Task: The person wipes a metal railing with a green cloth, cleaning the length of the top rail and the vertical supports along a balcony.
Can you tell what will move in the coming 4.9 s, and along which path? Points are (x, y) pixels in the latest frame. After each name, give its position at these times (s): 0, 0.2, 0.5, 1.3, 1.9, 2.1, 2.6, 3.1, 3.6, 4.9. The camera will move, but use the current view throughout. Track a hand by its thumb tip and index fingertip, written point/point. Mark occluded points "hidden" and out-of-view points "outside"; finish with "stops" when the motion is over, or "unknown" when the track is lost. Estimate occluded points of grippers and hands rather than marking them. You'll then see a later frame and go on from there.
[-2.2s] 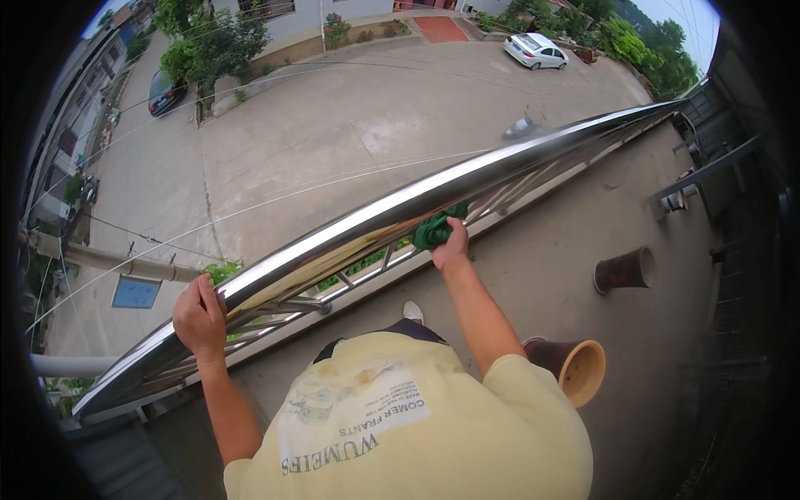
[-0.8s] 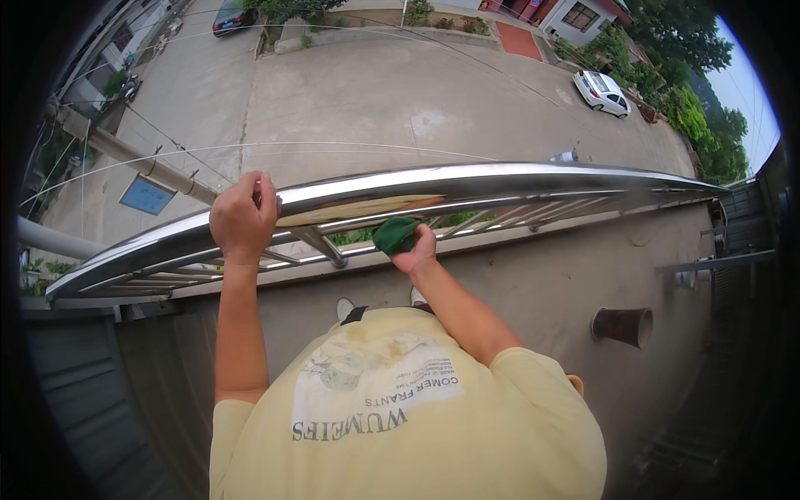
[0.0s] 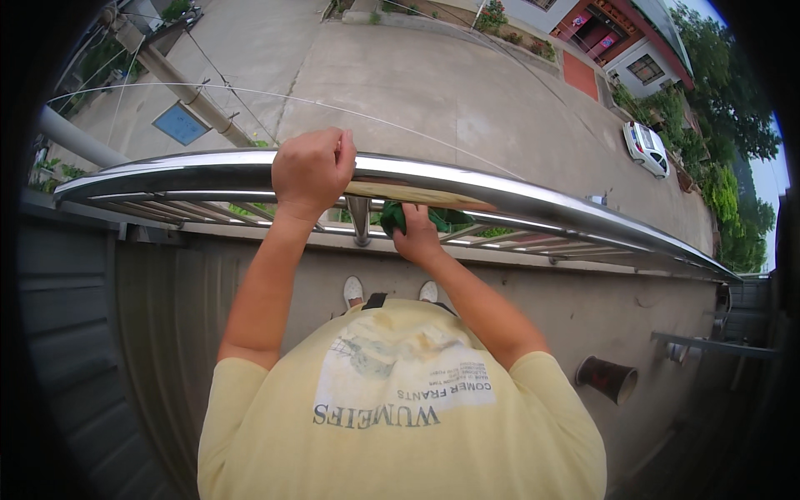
green cloth: (419, 217) (397, 215) (434, 219) (410, 231) (355, 238) (350, 222) (266, 204) (260, 201) (245, 199) (247, 203)
left hand: (349, 133)/(341, 150) (349, 138)/(338, 154) (355, 145)/(342, 159) (347, 146)/(341, 156) (312, 173)/(320, 161) (279, 237)/(286, 231) (258, 230)/(271, 229) (237, 213)/(249, 206) (232, 197)/(245, 193) (233, 181)/(245, 175)
right hand: (396, 229)/(402, 199) (376, 229)/(380, 200) (425, 232)/(425, 216) (416, 235)/(414, 220) (359, 253)/(355, 224) (344, 239)/(352, 219) (245, 220)/(250, 208) (253, 212)/(263, 203) (225, 228)/(223, 203) (354, 272)/(357, 259)

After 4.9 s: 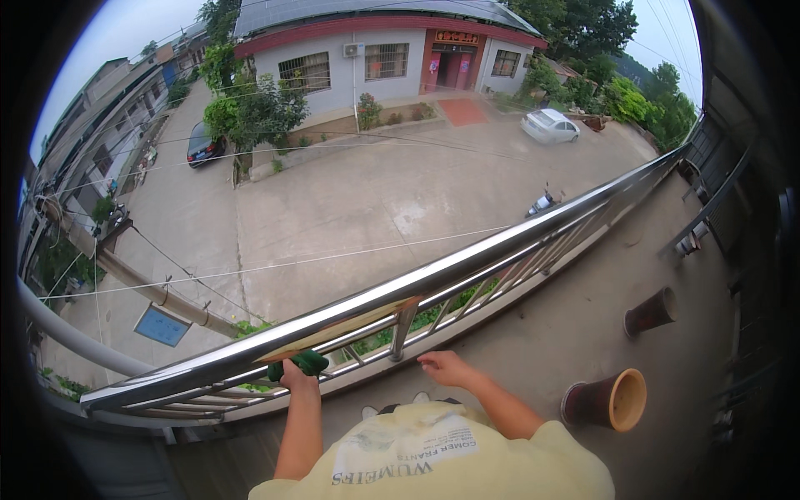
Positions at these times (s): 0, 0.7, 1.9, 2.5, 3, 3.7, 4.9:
green cloth: (300, 364) (329, 352) (260, 401) (217, 387) (200, 405) (178, 396) (160, 406)
left hand: (278, 350)/(286, 342) (314, 333)/(323, 328) (246, 400)/(251, 393) (200, 383)/(200, 381) (175, 402)/(185, 403) (178, 390)/(181, 394) (145, 397)/(148, 400)
right hand: (424, 367)/(419, 358) (459, 365)/(454, 358) (349, 315)/(337, 309) (322, 293)/(320, 285) (340, 287)/(339, 281) (330, 291)/(331, 283) (338, 292)/(336, 285)

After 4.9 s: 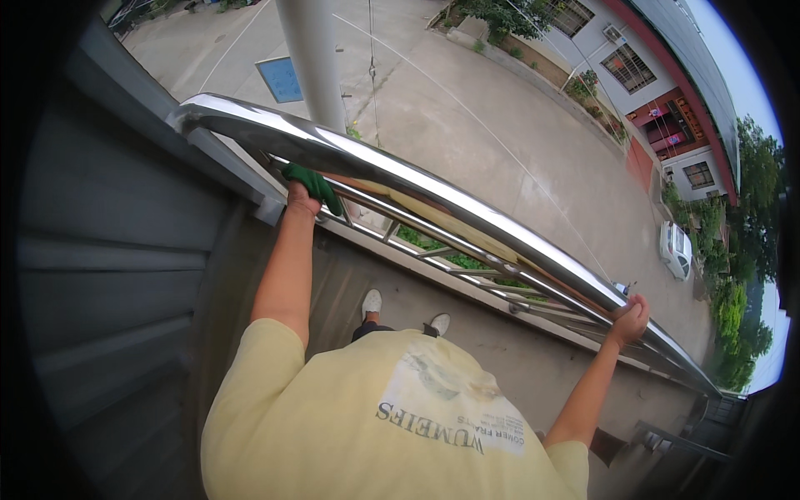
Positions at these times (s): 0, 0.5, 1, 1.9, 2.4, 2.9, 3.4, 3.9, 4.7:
green cloth: (314, 186) (242, 159) (428, 256) (469, 267) (461, 269) (487, 289) (487, 273) (508, 326) (618, 428)
left hand: (298, 160)/(304, 169) (237, 160)/(249, 155) (416, 235)/(418, 222) (460, 253)/(457, 238) (459, 248)/(458, 239) (493, 270)/(493, 263) (485, 261)/(481, 250) (512, 324)/(518, 320) (692, 442)/(692, 445)
right hand: (639, 304)/(637, 296) (638, 302)/(635, 292) (635, 303)/(632, 293) (631, 299)/(629, 291) (627, 299)/(626, 293) (624, 299)/(627, 293) (621, 308)/(626, 301) (578, 353)/(588, 341) (616, 433)/(619, 430)

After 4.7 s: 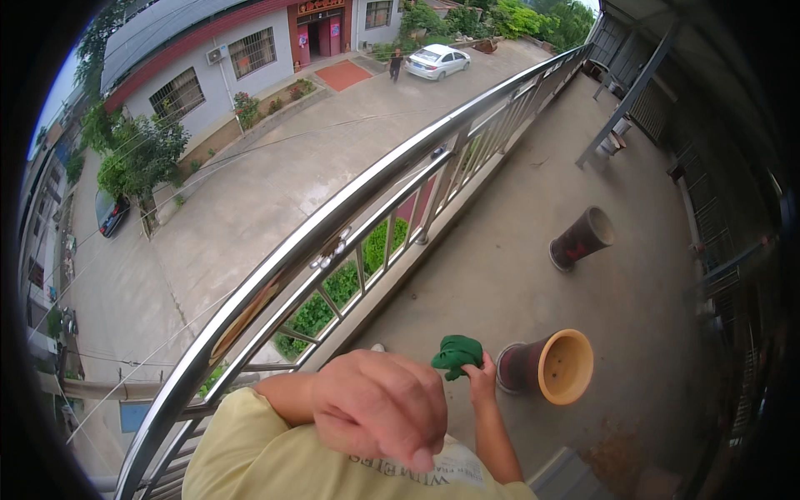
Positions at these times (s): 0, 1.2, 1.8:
green cloth: (458, 355) (560, 178) (586, 130)
left hand: (403, 441)/(422, 448) (605, 77)/(610, 71) (583, 85)/(584, 84)
right hand: (462, 364)/(466, 350) (566, 169)/(562, 178) (585, 121)/(586, 127)

